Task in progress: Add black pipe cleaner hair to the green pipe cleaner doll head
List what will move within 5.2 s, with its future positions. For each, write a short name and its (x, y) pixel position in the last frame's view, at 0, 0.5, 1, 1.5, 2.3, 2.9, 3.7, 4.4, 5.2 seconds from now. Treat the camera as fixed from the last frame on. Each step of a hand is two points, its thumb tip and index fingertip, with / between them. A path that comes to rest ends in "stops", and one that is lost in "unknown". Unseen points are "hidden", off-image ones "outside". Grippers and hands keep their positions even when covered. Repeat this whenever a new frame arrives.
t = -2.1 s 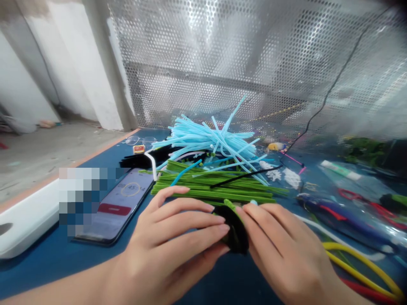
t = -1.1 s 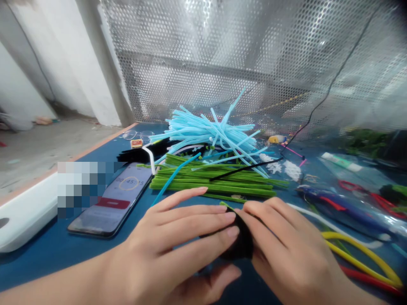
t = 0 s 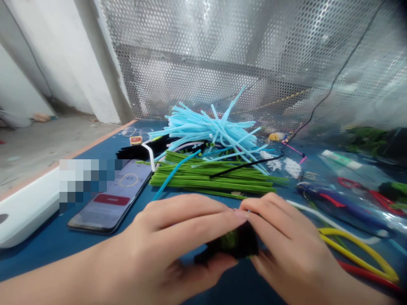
green pipe cleaner doll with black hair: (237, 242) (245, 246) (230, 244) (227, 243) (235, 246) (242, 244) (243, 242) (242, 237) (241, 236)
left hand: (227, 249)/(247, 220) (230, 252)/(248, 241) (223, 251)/(248, 218) (227, 250)/(250, 223) (230, 257)/(242, 239) (229, 255)/(241, 240) (230, 252)/(241, 251) (224, 249)/(236, 256) (189, 172)/(190, 187)
right hand: (252, 220)/(238, 217) (249, 225)/(233, 220) (243, 222)/(229, 217) (243, 222)/(229, 225) (243, 224)/(230, 222) (241, 225)/(228, 223) (243, 227)/(228, 225) (242, 224)/(229, 223) (251, 213)/(230, 210)

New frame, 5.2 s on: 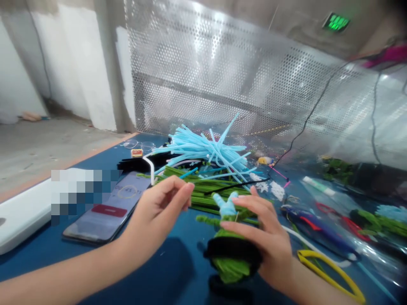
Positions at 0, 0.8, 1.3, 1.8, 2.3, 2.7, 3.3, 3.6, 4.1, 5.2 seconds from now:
green pipe cleaner doll with black hair: (231, 247) (239, 245) (238, 246) (240, 250) (241, 246) (240, 245) (240, 240) (240, 240) (241, 242) (223, 210)
left hand: (193, 188)/(192, 201) (229, 261)/(250, 232) (238, 268)/(245, 235) (240, 271)/(242, 250) (239, 261)/(239, 257) (226, 257)/(242, 250) (231, 257)/(247, 228) (231, 258)/(244, 227) (225, 254)/(245, 230) (209, 222)/(205, 237)
right hand: (240, 228)/(223, 223) (229, 231)/(217, 197) (222, 243)/(218, 220) (223, 247)/(217, 224) (226, 237)/(224, 239) (232, 233)/(224, 236) (237, 221)/(237, 223) (240, 218)/(241, 226) (237, 214)/(232, 230) (250, 217)/(246, 205)

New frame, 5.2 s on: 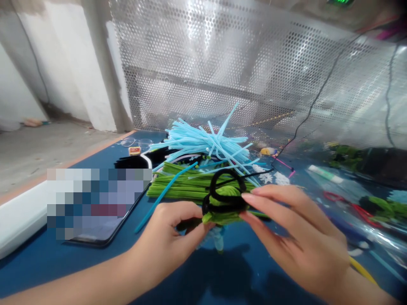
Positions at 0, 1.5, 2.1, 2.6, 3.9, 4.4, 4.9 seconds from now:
green pipe cleaner doll with black hair: (224, 205) (233, 216) (263, 236) (256, 249) (216, 220) (206, 229) (209, 229)
blue hot glue gun: (321, 213) (321, 213) (321, 213) (321, 213) (317, 154) hidden hidden
left hand: (210, 219)/(206, 234) (218, 227)/(221, 219) (217, 239)/(228, 231) (193, 240)/(222, 236) (176, 218)/(202, 205) (174, 207)/(196, 206) (174, 209)/(198, 207)
right hand: (253, 212)/(248, 199) (337, 217)/(330, 215) (311, 248)/(290, 212) (344, 215)/(338, 204) (292, 181)/(301, 186) unknown

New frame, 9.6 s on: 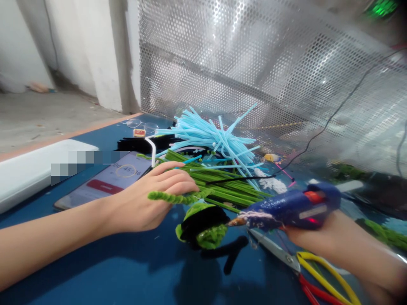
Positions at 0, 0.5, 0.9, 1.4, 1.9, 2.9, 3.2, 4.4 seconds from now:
green pipe cleaner doll with black hair: (203, 224) (204, 217) (206, 214) (206, 204) (209, 194) (210, 189) (206, 185) (212, 221)
blue hot glue gun: hidden hidden hidden (295, 202) (304, 199) (316, 200) (363, 183) (323, 227)
left hand: (171, 195)/(197, 193) (172, 195)/(196, 193) (179, 194)/(197, 191) (177, 190)/(196, 188) (180, 187)/(195, 183) (179, 188)/(193, 184) (176, 185)/(191, 178) (182, 207)/(201, 202)

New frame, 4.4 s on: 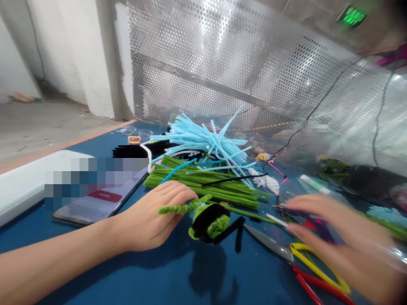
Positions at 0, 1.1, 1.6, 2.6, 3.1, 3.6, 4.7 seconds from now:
right hand: (298, 226)/(294, 211) (228, 229)/(215, 220) (222, 226)/(213, 218) (224, 224)/(217, 213) (224, 222)/(216, 214) (237, 244)/(225, 207) (235, 238)/(225, 208)

